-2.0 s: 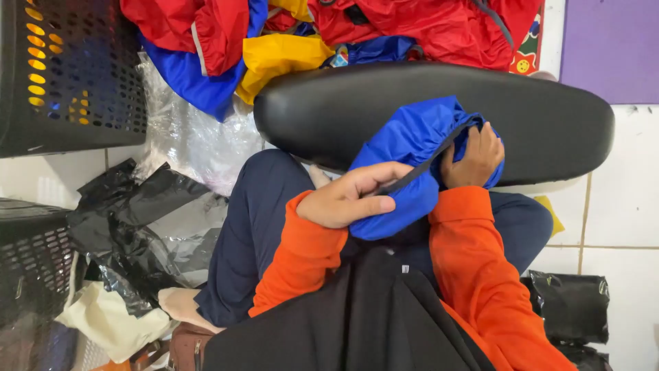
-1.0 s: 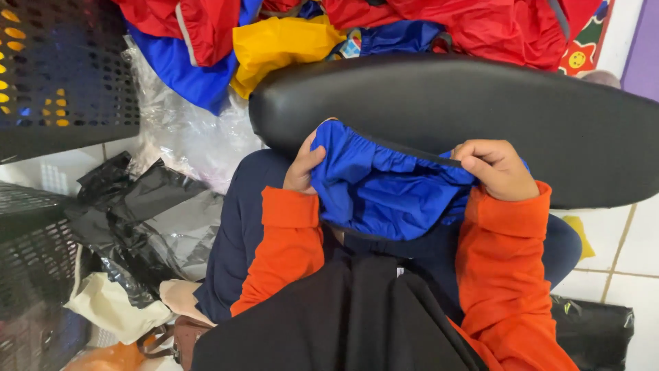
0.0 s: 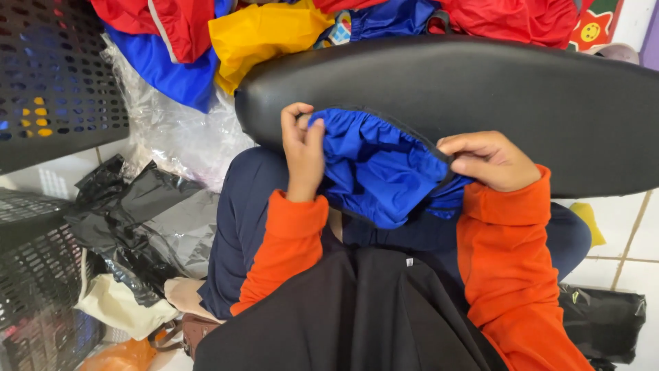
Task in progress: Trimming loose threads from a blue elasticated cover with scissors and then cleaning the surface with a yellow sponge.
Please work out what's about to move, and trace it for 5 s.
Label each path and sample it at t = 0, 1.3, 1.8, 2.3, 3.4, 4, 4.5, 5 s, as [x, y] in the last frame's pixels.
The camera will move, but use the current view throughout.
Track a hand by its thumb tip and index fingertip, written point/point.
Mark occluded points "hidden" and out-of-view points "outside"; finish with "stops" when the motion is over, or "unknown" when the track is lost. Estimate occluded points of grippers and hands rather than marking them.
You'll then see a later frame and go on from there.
blue elasticated cover: [379, 168] [396, 176] [398, 179] [396, 180] [423, 178] [493, 239] [484, 340] [447, 347]
left hand: [320, 126]/[312, 109] [357, 137]/[365, 155] [354, 151]/[363, 163] [344, 151]/[358, 169] [371, 176]/[372, 171] [443, 239]/[430, 236] outside outside
right hand: [459, 169]/[443, 157] [459, 160]/[460, 150] [497, 161]/[510, 149] [509, 157]/[524, 142] [493, 124]/[507, 116] [575, 235]/[569, 233] [605, 227]/[609, 223] [624, 238]/[642, 236]

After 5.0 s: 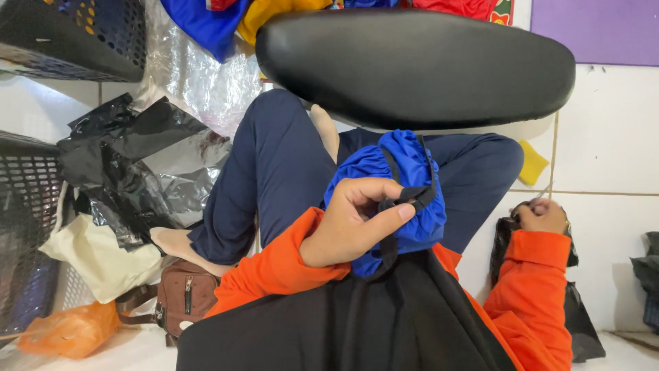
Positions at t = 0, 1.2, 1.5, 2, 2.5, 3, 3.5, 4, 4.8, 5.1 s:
blue elasticated cover: [402, 173] [371, 175] [369, 176] [366, 176] [368, 174] [370, 167] [375, 132] [395, 100] [372, 101] [377, 111]
black-handled scissors: [535, 207] [441, 250] [441, 248] [440, 242] [446, 242] [442, 229] [447, 191] [455, 168] [453, 174] [453, 185]
left hand: [405, 214]/[409, 215] [397, 235]/[392, 231] [396, 232]/[390, 224] [397, 229]/[391, 223] [396, 227]/[391, 220] [396, 216]/[395, 208] [408, 177]/[405, 167] [411, 146]/[409, 141] [398, 158]/[396, 144] [393, 164]/[393, 150]
right hand: [521, 209]/[531, 207] [447, 251]/[449, 234] [456, 259]/[453, 236] [454, 254]/[450, 230] [442, 242]/[453, 227] [428, 226]/[451, 215] [462, 200]/[460, 181] [467, 175]/[467, 154] [441, 169]/[459, 158] [446, 178]/[460, 162]

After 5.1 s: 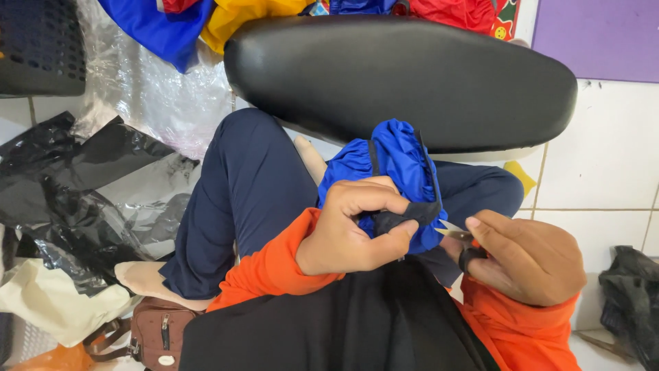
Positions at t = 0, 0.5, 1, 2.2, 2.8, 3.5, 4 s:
blue elasticated cover: [389, 167] [385, 166] [389, 176] [457, 286] [446, 265] [469, 314] [470, 301]
black-handled scissors: [464, 240] [469, 237] [473, 241] [523, 289] [520, 242] [622, 303] [610, 304]
left hand: [408, 230]/[408, 217] [420, 238]/[421, 228] [423, 243]/[421, 232] [440, 330]/[444, 255] [405, 311]/[401, 317] [341, 265]/[341, 274] [358, 251]/[360, 224]
right hand: [455, 228]/[475, 219] [476, 240]/[487, 226] [470, 237]/[487, 228] [494, 303]/[503, 278] [501, 245]/[533, 216] [611, 315]/[639, 228] [593, 315]/[631, 220]

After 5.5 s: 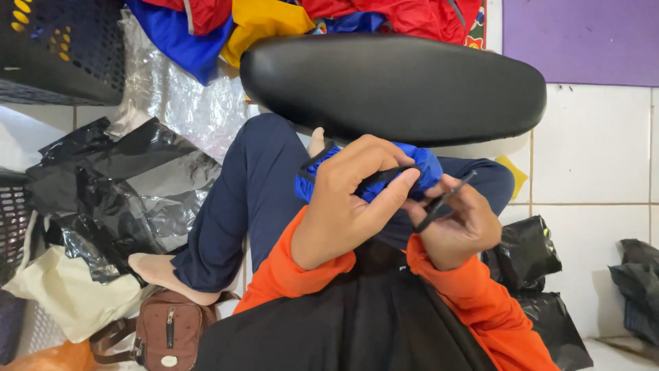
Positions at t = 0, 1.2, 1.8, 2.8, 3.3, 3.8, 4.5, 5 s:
blue elasticated cover: [396, 173] [412, 230] [391, 183] [387, 209] [405, 217] [443, 207] [426, 188] [438, 200]
black-handled scissors: [443, 201] [526, 224] [450, 206] [485, 207] [524, 223] [513, 229] [512, 220] [509, 216]
left hand: [409, 181]/[402, 178] [382, 204]/[374, 219] [411, 239]/[415, 129] [375, 182]/[376, 168] [384, 189]/[384, 175] [461, 244]/[431, 216] [434, 220]/[443, 214] [419, 217]/[441, 210]
right hand: [406, 199]/[447, 179] [508, 254]/[516, 207] [435, 224]/[438, 180] [468, 227]/[465, 198] [507, 242]/[508, 215] [490, 247]/[491, 215] [485, 231]/[490, 197] [480, 226]/[490, 190]

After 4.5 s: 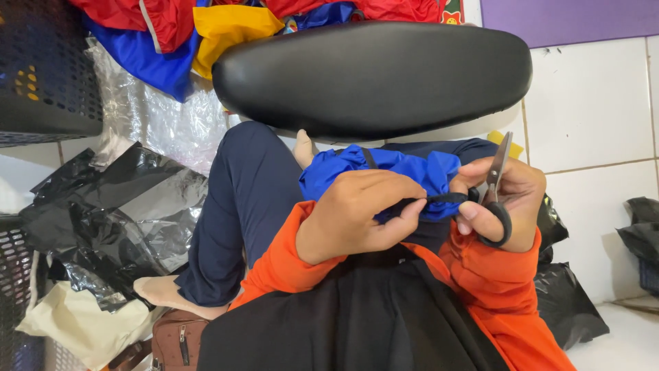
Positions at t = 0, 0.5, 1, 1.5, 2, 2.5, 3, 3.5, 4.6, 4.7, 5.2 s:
blue elasticated cover: [402, 173] [415, 184] [415, 183] [413, 168] [414, 166] [410, 166] [410, 166] [409, 166] [410, 169] [411, 169] [393, 151]
black-handled scissors: [491, 193] [488, 189] [513, 228] [439, 236] [451, 229] [434, 234] [432, 232] [435, 233] [440, 240] [459, 238] [449, 207]
left hand: [412, 205]/[419, 197] [398, 204]/[417, 193] [387, 196]/[409, 187] [383, 188]/[404, 183] [393, 202]/[406, 185] [395, 198]/[409, 180] [395, 201]/[409, 184] [395, 203]/[412, 188] [394, 202]/[410, 187] [395, 201]/[411, 186] [401, 189]/[415, 170]
right hand: [467, 208]/[467, 173] [462, 203]/[466, 165] [520, 294]/[475, 217] [466, 283]/[434, 222] [477, 275]/[441, 224] [467, 281]/[423, 233] [469, 275]/[421, 232] [472, 273]/[421, 234] [471, 273]/[426, 237] [491, 280]/[444, 237] [410, 199]/[455, 198]

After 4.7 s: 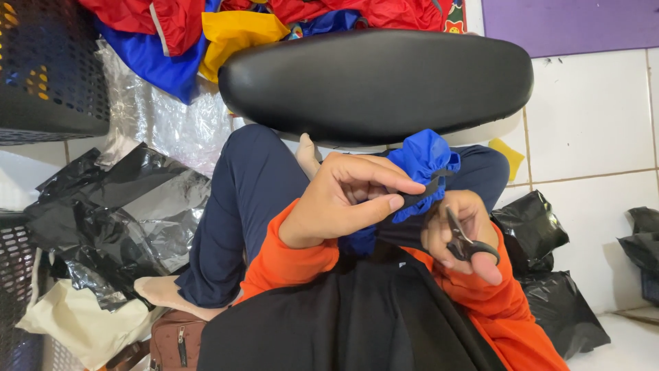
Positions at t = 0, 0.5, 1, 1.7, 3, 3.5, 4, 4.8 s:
blue elasticated cover: [415, 170] [398, 153] [406, 174] [383, 199] [398, 180] [395, 212] [396, 213] [370, 194]
black-handled scissors: [462, 240] [453, 209] [558, 178] [457, 187] [489, 189] [470, 194] [478, 192] [438, 199]
left hand: [399, 202]/[415, 187] [405, 190]/[419, 172] [387, 183]/[401, 168] [350, 197]/[357, 170] [348, 159]/[352, 142] [395, 192]/[395, 196] [368, 194]/[384, 193] [421, 251]/[424, 172]
right hand: [495, 282]/[448, 238] [414, 201]/[459, 200] [538, 161]/[595, 169] [439, 196]/[458, 168] [467, 198]/[486, 155] [451, 212]/[463, 159] [461, 208]/[466, 158] [413, 213]/[432, 166]

